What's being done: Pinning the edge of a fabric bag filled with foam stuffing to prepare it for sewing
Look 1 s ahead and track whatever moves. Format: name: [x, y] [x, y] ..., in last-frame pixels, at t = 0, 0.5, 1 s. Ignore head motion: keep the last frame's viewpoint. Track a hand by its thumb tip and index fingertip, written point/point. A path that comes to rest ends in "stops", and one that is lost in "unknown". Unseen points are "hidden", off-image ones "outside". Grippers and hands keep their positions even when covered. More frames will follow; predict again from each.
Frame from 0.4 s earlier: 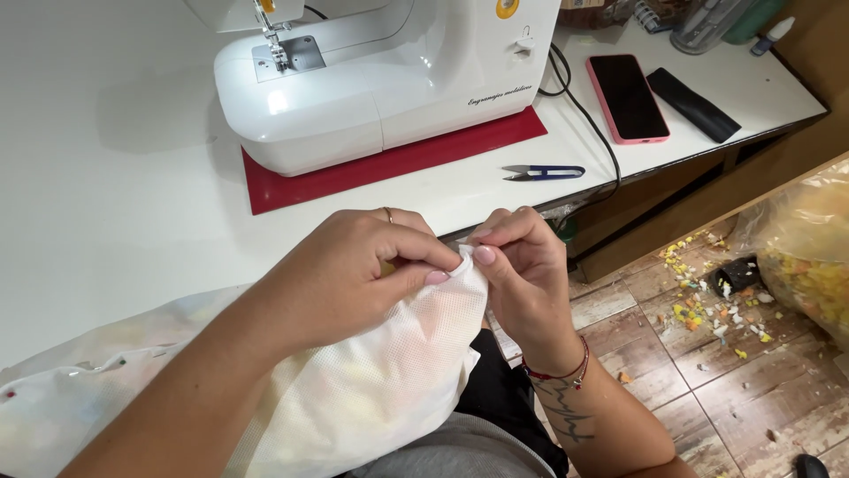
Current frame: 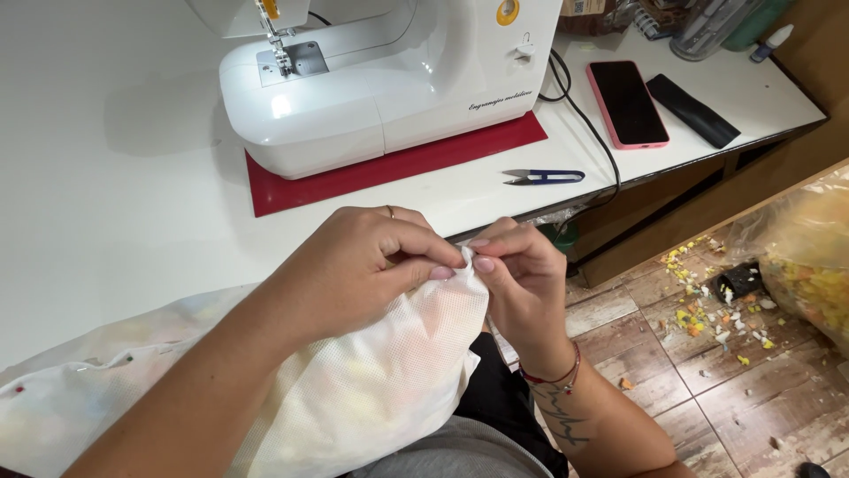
white fabric bag filled with foam: [299, 378] [297, 382] [241, 406]
left hand: [448, 272]/[467, 269] [475, 278]/[479, 264] [469, 359]/[524, 329]
right hand: [477, 260]/[480, 254] [488, 264]/[525, 235] [492, 244]/[489, 239]

